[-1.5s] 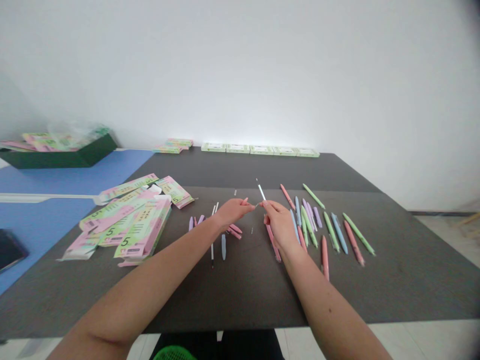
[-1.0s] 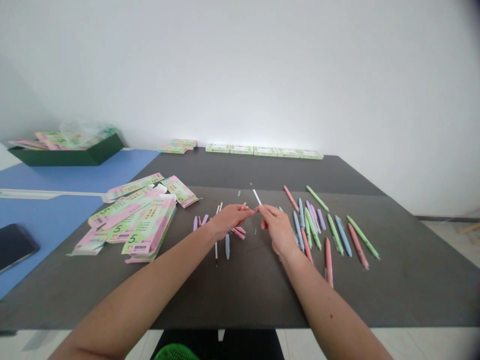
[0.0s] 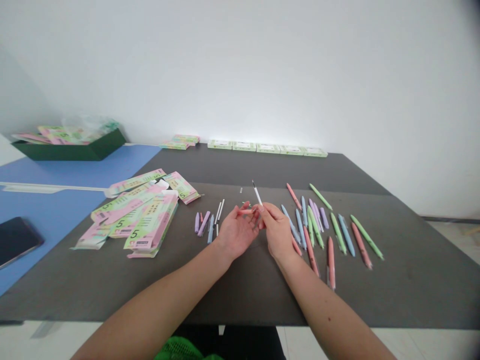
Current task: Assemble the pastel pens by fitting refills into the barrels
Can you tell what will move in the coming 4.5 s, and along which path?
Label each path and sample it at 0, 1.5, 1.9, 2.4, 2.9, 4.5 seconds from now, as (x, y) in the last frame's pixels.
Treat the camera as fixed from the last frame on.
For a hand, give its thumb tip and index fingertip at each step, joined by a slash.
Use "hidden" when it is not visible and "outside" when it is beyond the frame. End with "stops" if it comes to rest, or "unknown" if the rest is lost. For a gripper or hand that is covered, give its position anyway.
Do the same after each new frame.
white pen refill: (258, 197) (240, 215) (239, 216) (237, 223) hidden (222, 205)
coral pink tapered front barrel: (246, 211) (217, 206) (216, 207) (230, 219) hidden (215, 204)
coral pink rear barrel with clip: (262, 225) hidden hidden hidden hidden (266, 205)
left hand: (240, 208)/(249, 204) (213, 201)/(220, 201) (213, 198)/(222, 203) (234, 211)/(239, 220) (234, 208)/(239, 217) (211, 197)/(218, 203)
right hand: (260, 208)/(253, 210) (250, 220)/(246, 226) (250, 222)/(246, 227) (242, 227)/(241, 208) (243, 225)/(242, 206) (254, 207)/(250, 213)

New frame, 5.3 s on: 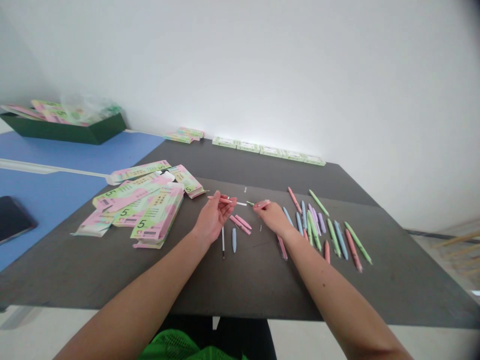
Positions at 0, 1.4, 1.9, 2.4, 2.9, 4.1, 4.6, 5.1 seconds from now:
white pen refill: (229, 202) (229, 199) (227, 199) (228, 199) (226, 195) (224, 195) (243, 217) (247, 228)
coral pink tapered front barrel: (222, 200) (222, 198) (221, 198) (221, 198) (220, 194) (218, 194) (236, 209) (242, 215)
coral pink rear barrel with clip: (263, 204) (312, 215) (266, 206) (264, 208) (267, 202) (249, 192) (271, 209) (262, 218)
left hand: (219, 192)/(225, 198) (218, 192)/(225, 197) (215, 191)/(223, 195) (216, 191)/(224, 197) (211, 188)/(219, 193) (210, 187)/(217, 192) (245, 203)/(245, 210) (255, 216)/(252, 220)
right hand: (255, 212)/(253, 217) (308, 199)/(309, 213) (260, 208)/(259, 210) (259, 210)/(257, 214) (267, 200)/(264, 204) (245, 196)/(241, 194) (256, 215)/(262, 209) (252, 224)/(251, 215)

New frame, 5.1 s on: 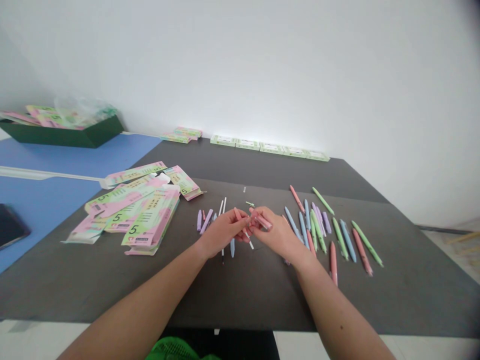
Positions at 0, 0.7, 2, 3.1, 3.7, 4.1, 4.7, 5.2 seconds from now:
white pen refill: (245, 232) (237, 219) (236, 216) (237, 218) (234, 213) (231, 207) (231, 208) (233, 212)
coral pink tapered front barrel: (239, 218) (227, 207) (226, 206) (227, 207) (223, 207) stops
coral pink rear barrel with clip: (261, 220) (278, 212) (298, 212) (332, 225) (277, 212) (245, 233) (272, 218) (264, 222)
left hand: (253, 219)/(251, 223) (241, 204)/(240, 214) (239, 203)/(239, 211) (240, 204)/(239, 212) (233, 202)/(234, 209) (228, 204)/(230, 204) (224, 201)/(227, 203) (230, 202)/(234, 206)
right hand: (251, 227)/(250, 218) (269, 220)/(269, 212) (300, 194)/(300, 213) (324, 199)/(318, 222) (269, 202)/(271, 217) (228, 227)/(228, 237) (269, 208)/(267, 221) (259, 216)/(256, 224)

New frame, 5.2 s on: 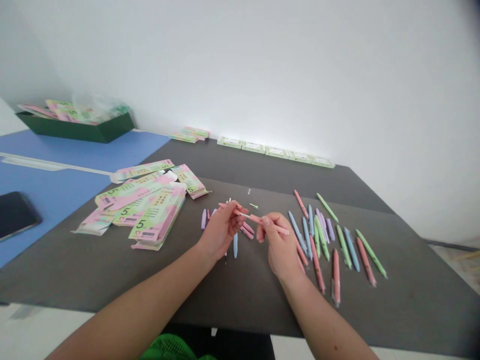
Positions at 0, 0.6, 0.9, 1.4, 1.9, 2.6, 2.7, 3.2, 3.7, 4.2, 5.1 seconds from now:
white pen refill: (238, 213) (237, 209) (240, 214) (252, 230) (243, 220) (252, 234) (252, 233) (253, 235) (254, 243) (252, 241) (246, 225)
coral pink tapered front barrel: (228, 208) (223, 205) (227, 207) (241, 217) (232, 210) (243, 219) (243, 218) (244, 220) (247, 224) (247, 223) (237, 214)
coral pink rear barrel with clip: (269, 224) (273, 220) (275, 214) (267, 218) (273, 220) (265, 221) (268, 219) (275, 217) (282, 220) (279, 224) (267, 222)
small coral pen plunger: hidden hidden hidden hidden hidden hidden (258, 216) (259, 215) (264, 225) (261, 227) hidden
left hand: (236, 202)/(240, 207) (230, 199)/(234, 204) (238, 201)/(238, 208) (256, 215)/(254, 221) (243, 206)/(244, 208) (258, 217)/(259, 221) (256, 216)/(257, 221) (258, 219)/(259, 226) (263, 227)/(261, 234) (262, 226)/(259, 234) (247, 208)/(246, 216)
right hand: (264, 218)/(261, 226) (279, 218)/(272, 220) (271, 215)/(270, 211) (255, 221)/(257, 216) (270, 217)/(266, 218) (255, 222)/(258, 218) (257, 221)/(261, 215) (278, 214)/(270, 215) (293, 207)/(279, 220) (280, 210)/(271, 224) (275, 212)/(273, 225)

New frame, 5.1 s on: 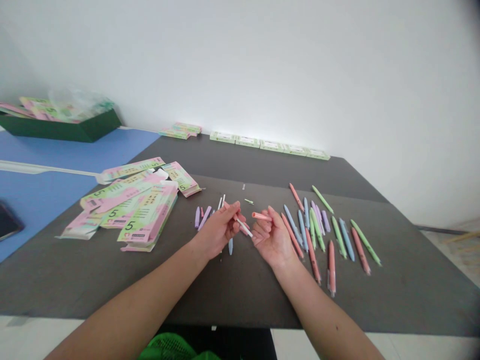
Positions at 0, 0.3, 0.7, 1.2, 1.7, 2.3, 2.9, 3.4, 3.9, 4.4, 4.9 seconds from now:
white pen refill: (239, 222) (227, 208) (228, 210) (232, 212) (231, 210) (243, 202) (263, 212) (264, 214) (272, 216) stops
coral pink tapered front barrel: (230, 211) (214, 202) (216, 205) (220, 206) (218, 205) (237, 190) (266, 196) (267, 199) (268, 202) (269, 206) (269, 206)
coral pink rear barrel with clip: (262, 217) (260, 218) (249, 218) (252, 221) (254, 220) (287, 205) (287, 193) (283, 196) (279, 199) (274, 202) (274, 202)
left hand: (240, 204)/(240, 213) (222, 194)/(223, 201) (229, 198)/(235, 207) (234, 202)/(241, 212) (231, 199)/(241, 206) (244, 189)/(251, 201) (275, 208)/(270, 205) (272, 208)/(268, 204) (245, 191)/(245, 187) (196, 193)/(199, 189) (193, 199)/(194, 195)
right hand: (269, 207)/(268, 220) (267, 209)/(265, 218) (255, 214)/(251, 218) (252, 218)/(247, 223) (254, 216)/(250, 218) (292, 203)/(284, 198) (285, 199)/(287, 185) (270, 199)/(274, 196) (266, 203)/(265, 204) (243, 228)/(244, 223) (244, 225)/(245, 221)

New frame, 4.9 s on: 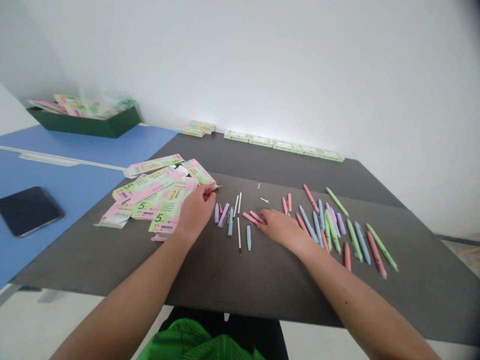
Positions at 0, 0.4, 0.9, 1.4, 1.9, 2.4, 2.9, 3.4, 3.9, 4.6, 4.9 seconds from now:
pink pen barrel piece: (257, 217) (256, 216) (253, 209) (278, 209) (296, 235) (291, 239) (295, 240) (296, 225) (277, 224) (267, 240) (281, 206)
pink pen barrel piece: (252, 219) (251, 218) (259, 216) (270, 213) (286, 234) (280, 239) (282, 235) (265, 214) (253, 202) (251, 202) (247, 197)
left hand: (214, 195)/(214, 192) (221, 206)/(219, 208) (226, 205)/(220, 209) (255, 200)/(255, 199) (268, 221)/(271, 231) (276, 226)/(275, 237) (275, 226)/(275, 237) (257, 209)/(257, 215) (247, 199)/(245, 205) (247, 199)/(243, 205) (241, 196)/(238, 201)
right hand: (260, 223)/(261, 219) (259, 222)/(259, 220) (260, 218)/(258, 216) (268, 220)/(261, 216) (276, 231)/(272, 228) (273, 234)/(268, 230) (272, 235)/(267, 230) (280, 224)/(270, 214) (277, 226)/(277, 224) (270, 234)/(271, 236) (283, 204)/(284, 211)

